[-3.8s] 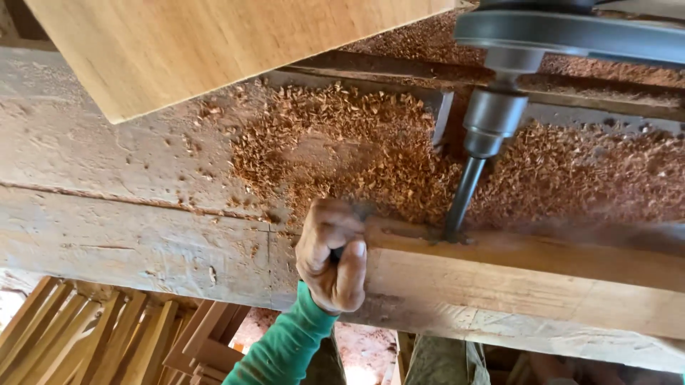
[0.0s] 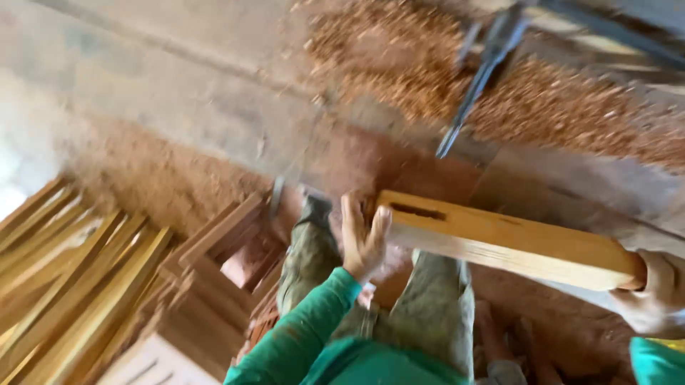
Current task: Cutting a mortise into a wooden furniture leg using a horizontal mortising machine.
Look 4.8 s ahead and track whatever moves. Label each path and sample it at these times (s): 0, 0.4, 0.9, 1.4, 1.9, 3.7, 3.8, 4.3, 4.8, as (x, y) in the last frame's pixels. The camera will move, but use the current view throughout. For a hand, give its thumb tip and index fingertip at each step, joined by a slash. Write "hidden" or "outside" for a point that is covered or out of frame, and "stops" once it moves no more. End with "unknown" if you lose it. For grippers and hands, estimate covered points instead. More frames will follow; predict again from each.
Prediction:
turned wooden furniture leg with square mortised end: (524, 246) (471, 325) outside (421, 259) (406, 295) (346, 279) (377, 237) hidden outside
left hand: (385, 211)/(374, 195) (282, 290)/(296, 283) outside (278, 372)/(289, 368) (323, 357)/(331, 286) outside/(436, 321) (347, 376)/(416, 286) unknown

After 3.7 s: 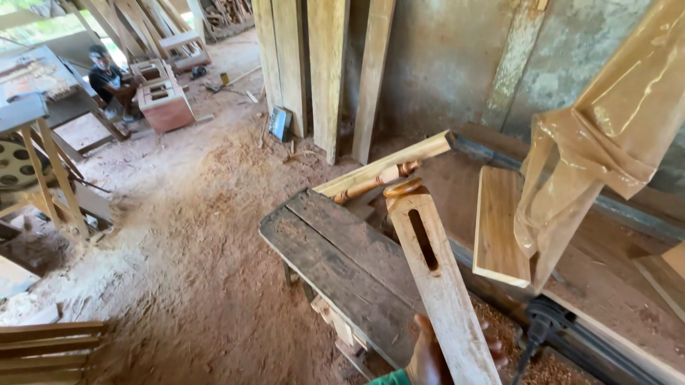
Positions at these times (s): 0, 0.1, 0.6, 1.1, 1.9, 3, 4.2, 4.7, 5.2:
turned wooden furniture leg with square mortised end: (444, 294) (446, 304) (420, 193) (546, 372) outside (402, 321) (435, 307) stops
left hand: (413, 342)/(464, 341) (418, 345)/(454, 335) (496, 352)/(499, 317) (399, 382)/(420, 353) (358, 355)/(364, 341) (368, 301)/(382, 296) (423, 327)/(431, 288) (434, 326)/(436, 297) (434, 329)/(435, 297)

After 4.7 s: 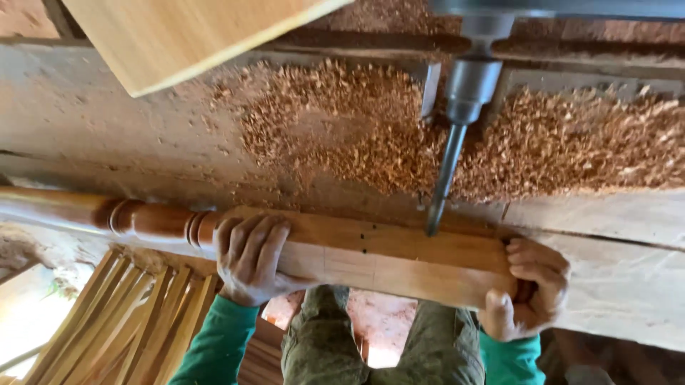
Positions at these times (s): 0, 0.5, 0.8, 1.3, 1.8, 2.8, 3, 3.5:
right hand: (501, 287)/(516, 271) (508, 282)/(522, 271) stops

